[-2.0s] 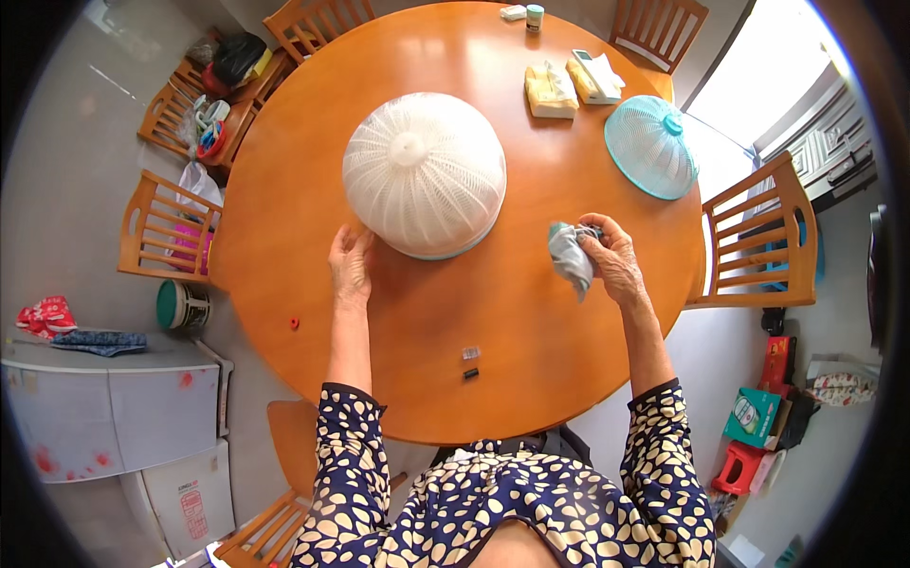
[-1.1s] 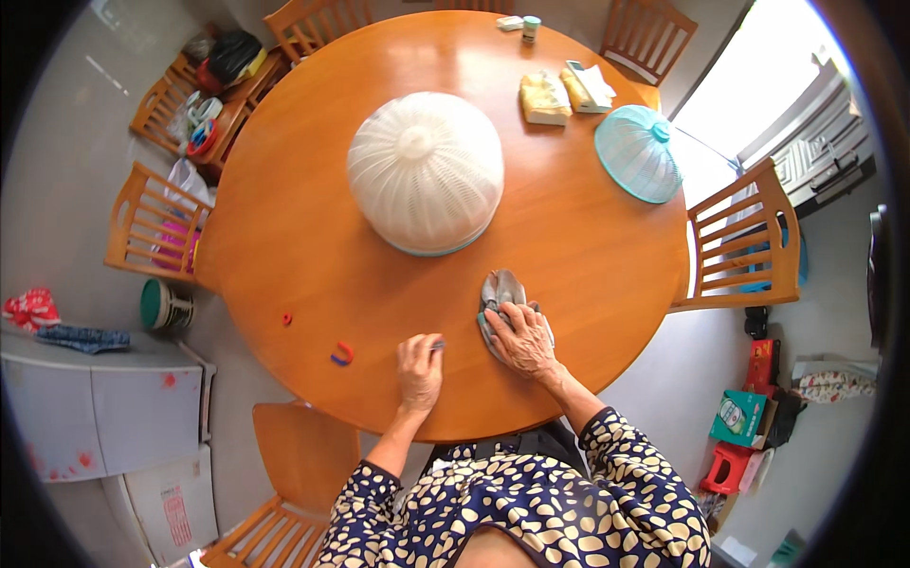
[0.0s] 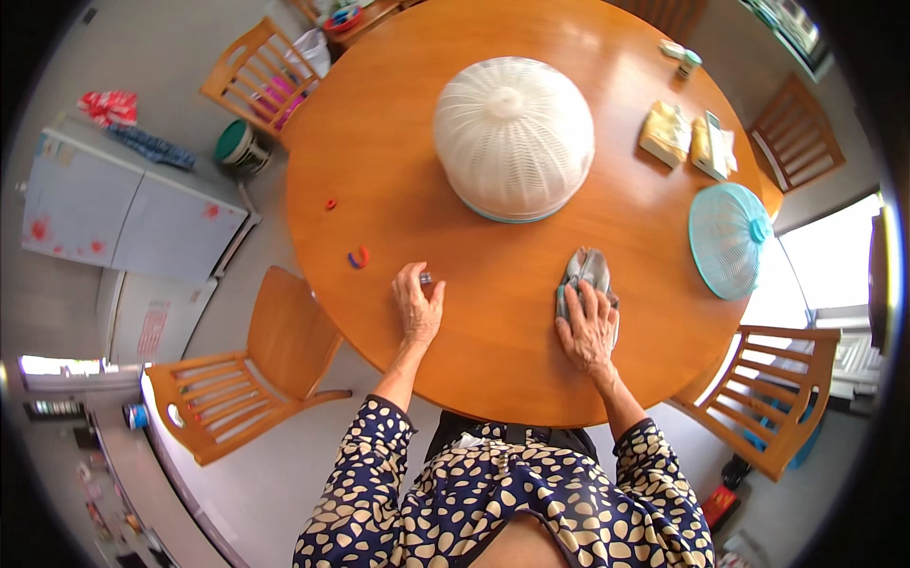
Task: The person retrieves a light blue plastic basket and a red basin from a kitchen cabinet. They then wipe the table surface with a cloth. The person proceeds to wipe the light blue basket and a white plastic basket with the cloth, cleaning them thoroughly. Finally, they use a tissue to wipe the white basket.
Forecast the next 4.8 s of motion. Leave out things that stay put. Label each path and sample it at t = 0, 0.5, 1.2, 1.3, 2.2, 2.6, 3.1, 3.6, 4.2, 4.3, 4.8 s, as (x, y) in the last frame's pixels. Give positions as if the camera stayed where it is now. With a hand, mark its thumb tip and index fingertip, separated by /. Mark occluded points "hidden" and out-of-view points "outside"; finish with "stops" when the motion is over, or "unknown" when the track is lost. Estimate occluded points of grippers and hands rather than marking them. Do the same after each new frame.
grey cloth: (586, 288) (500, 269) (559, 308) (561, 299) (561, 299) (561, 299) (554, 274) (486, 391) (251, 525) (233, 523) (210, 540)
light blue mesh basket cover: (729, 240) (729, 240) (729, 240) (729, 240) (703, 282) (647, 306) (422, 381) (314, 499) (260, 532) (253, 534) (225, 547)
small clear and dark bottle: (425, 278) (426, 283) (421, 253) (424, 255) (424, 255) (424, 255) (424, 255) (424, 255) (424, 255) (424, 255) hidden
left hand: (441, 285)/(424, 264) (438, 290)/(419, 269) (432, 261)/(396, 242) (462, 275)/(435, 250) (651, 277)/(654, 272) (601, 342)/(613, 307) (365, 453)/(367, 411) (307, 533)/(304, 519) (272, 538)/(258, 527) (263, 538)/(251, 530) (222, 543)/(219, 539)
right hand: (562, 323)/(572, 290) (487, 308)/(483, 275) (563, 320)/(573, 286) (640, 289)/(664, 259) (743, 289)/(747, 281) (710, 328)/(715, 314) (554, 316)/(551, 292) (478, 367)/(482, 366) (253, 525)/(239, 518) (232, 524)/(221, 518) (216, 539)/(210, 543)

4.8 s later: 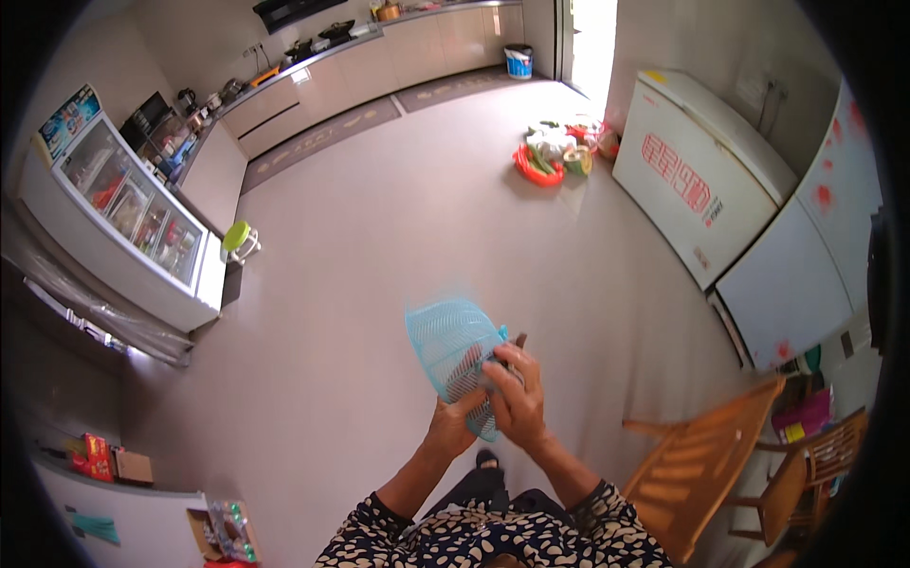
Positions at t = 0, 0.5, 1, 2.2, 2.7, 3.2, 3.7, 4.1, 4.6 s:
grey cloth: (500, 372) (488, 175) (480, 136) (470, 23) (464, 21) (485, 12) stops
light blue mesh basket cover: (456, 358) (434, 152) (435, 93) (464, 18) (472, 12) (465, 15) (468, 22) (470, 25) (477, 31)
left hand: (483, 389)/(482, 356) (446, 168)/(442, 158) (418, 89)/(415, 89) (456, 27)/(460, 34) (463, 18)/(458, 24) (455, 19)/(452, 25) (460, 22)/(458, 29) (462, 26)/(460, 33) (471, 32)/(466, 40)
right hand: (500, 386)/(490, 367) (490, 169)/(491, 169) (490, 125)/(480, 124) (466, 26)/(470, 21) (467, 23)/(465, 20) (486, 8)/(485, 12) (484, 18)/(483, 14) stops

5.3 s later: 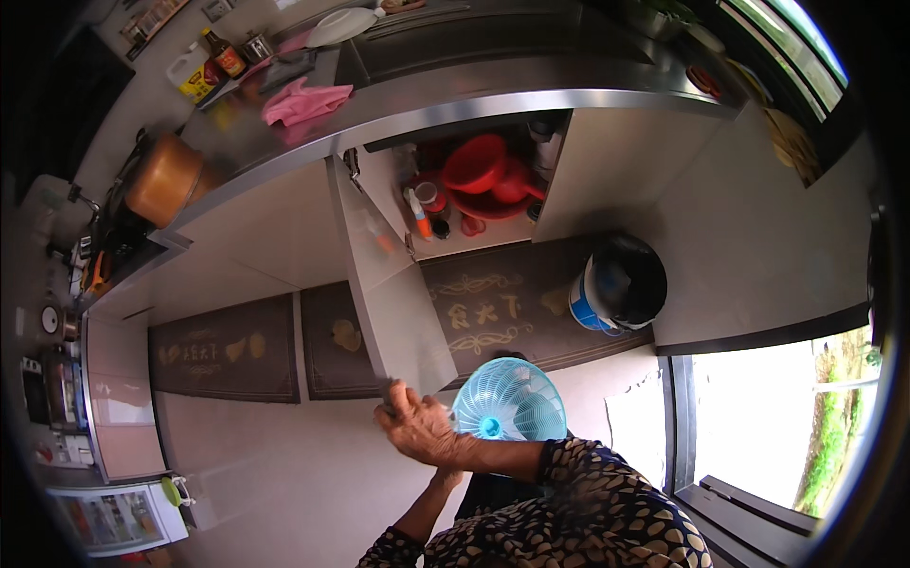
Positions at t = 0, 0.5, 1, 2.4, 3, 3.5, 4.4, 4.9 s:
grey cloth: (388, 408) (435, 310) (542, 270) (508, 208) (516, 208) (522, 209) hidden hidden
light blue mesh basket cover: (509, 408) (459, 349) (417, 327) (444, 278) (452, 298) (451, 299) (379, 227) outside
beige cabinet door: (387, 291) (347, 287) stops
small bright red basin: (473, 163) (473, 163) (473, 163) (469, 175) (478, 177) (490, 183) (609, 181) (604, 49)
left hand: (463, 432)/(450, 416) (412, 380)/(415, 374) (390, 367)/(374, 358) (430, 316)/(417, 317) (436, 339)/(427, 335) (435, 344)/(421, 338) (351, 312)/(337, 282) (354, 77)/(317, 52)
right hand: (392, 422)/(382, 409) (435, 309)/(420, 297) (529, 249)/(526, 250) (496, 195)/(482, 177) (493, 176)/(496, 175) (508, 188)/(509, 182) (673, 285)/(671, 277) (664, 128)/(661, 111)

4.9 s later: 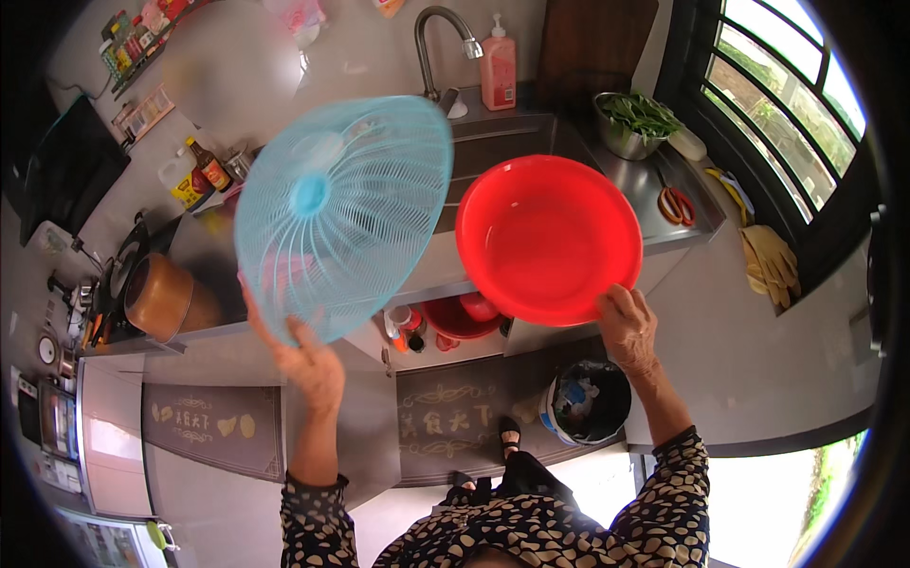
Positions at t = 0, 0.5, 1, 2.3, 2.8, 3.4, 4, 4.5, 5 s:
grey cloth: hidden hidden hidden (571, 316) (496, 402) (504, 454) (496, 451) hidden hidden
light blue mesh basket cover: (341, 213) (551, 227) (555, 236) (458, 285) (401, 410) (426, 447) (423, 399) (332, 266) (308, 257)
small bright red basin: (549, 240) (559, 236) (569, 229) (446, 276) (370, 400) (406, 430) (392, 433) stops
left hand: (298, 319)/(266, 289) (496, 239)/(549, 220) (514, 287)/(535, 233) (404, 366)/(390, 337) (365, 472)/(353, 453) (389, 483)/(385, 470) (383, 467)/(379, 456) stops
right hand: (607, 314)/(603, 302) (607, 308)/(604, 291) (611, 303)/(610, 283) (562, 303)/(564, 263) (445, 377)/(445, 357) (478, 416)/(462, 420) (484, 424)/(475, 398) (381, 324)/(371, 314) (359, 298)/(335, 281)

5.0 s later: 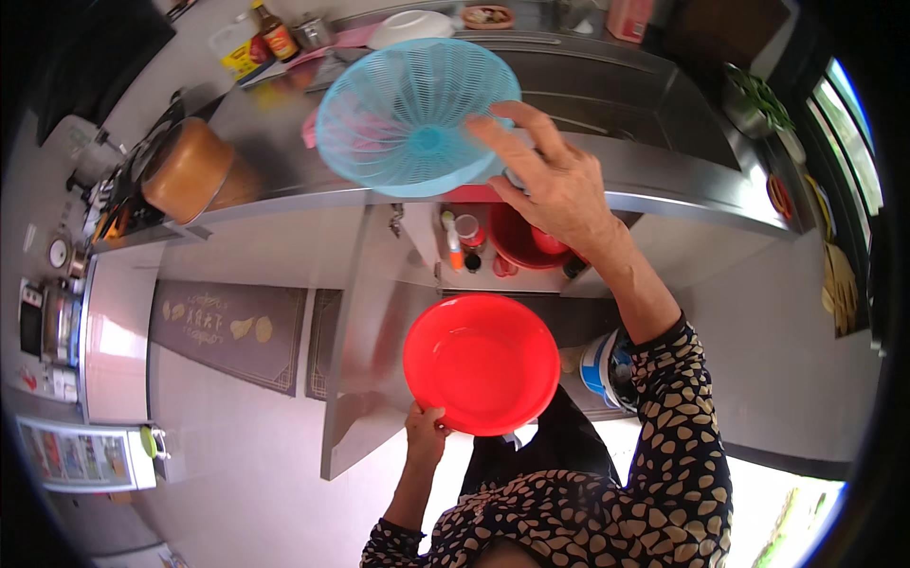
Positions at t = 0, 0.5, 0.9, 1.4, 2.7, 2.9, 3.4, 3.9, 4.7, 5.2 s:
grey cloth: hidden hidden (561, 297) hidden hidden (561, 283) (540, 307) (533, 288) (552, 292) (543, 326)
light blue mesh basket cover: (418, 118) (320, 120) stops
small bright red basin: (481, 364) (475, 312) (488, 300) (479, 323) (502, 316) (502, 318) (489, 328) (485, 335) (473, 335) (495, 283)
large dark red basin: (529, 239) (529, 239) (529, 239) (539, 233) (535, 234) (537, 242) (533, 253) (524, 244) (536, 247) (557, 271)
red plastic water ladle: (552, 239) (552, 239) (552, 239) (552, 239) (556, 224) (545, 223) (529, 238) (522, 230) (532, 227) hidden
left hand: (440, 409)/(437, 393) (440, 347)/(435, 336) (455, 321)/(449, 315) (457, 339)/(451, 333) (478, 334)/(470, 324) (477, 336)/(472, 327) (468, 346)/(461, 337) (466, 354)/(459, 344) (452, 372)/(444, 359) (468, 326)/(461, 313)
right hand: (507, 172)/(492, 136) (599, 255)/(595, 251) (555, 276)/(556, 271) (546, 269)/(542, 261) (540, 255)/(540, 252) (538, 270)/(538, 267) (548, 283)/(556, 286) (546, 267)/(552, 268) (564, 270)/(564, 276) (549, 300)/(544, 299)

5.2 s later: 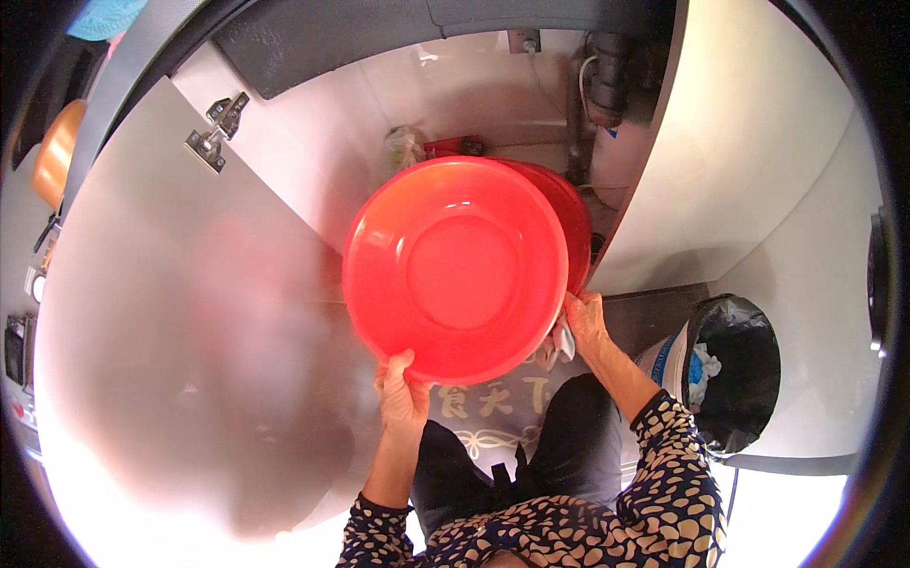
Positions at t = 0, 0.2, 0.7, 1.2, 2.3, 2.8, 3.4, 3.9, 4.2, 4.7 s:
grey cloth: (557, 342) (553, 361) (548, 433) (599, 383) hidden hidden hidden (562, 313) (553, 301) (579, 275)
small bright red basin: (455, 270) (454, 278) (443, 359) (459, 424) (513, 438) (487, 416) (487, 380) (468, 397) (470, 402) (478, 400)
large dark red basin: (566, 220) (540, 226) (468, 243) (457, 324) (465, 368) (477, 373) (479, 367) (460, 385) (464, 390) (473, 392)
red plastic water ladle: hidden hidden hidden (427, 333) (488, 331) (492, 232) (466, 374) (461, 409) (463, 414) (470, 401)
orange-red basin: (500, 271) (500, 271) (500, 271) (500, 271) (500, 271) (500, 271) (500, 271) (521, 228) (526, 225) (510, 181)
left hand: (411, 356)/(399, 332) (387, 358)/(394, 340) (390, 417)/(409, 398) (424, 446)/(442, 431) (431, 474)/(440, 456) (434, 473)/(437, 452) (440, 460)/(435, 429) (426, 483)/(417, 449) (428, 489)/(417, 455) (436, 479)/(434, 451)
right hand: (561, 296)/(554, 296) (546, 303)/(537, 304) (537, 369)/(531, 369) (539, 366)/(528, 355) (576, 300)/(562, 278) (599, 211)/(585, 179) (552, 358)/(541, 333) (551, 274)/(555, 280) (543, 266)/(546, 275) (577, 222)/(574, 230)

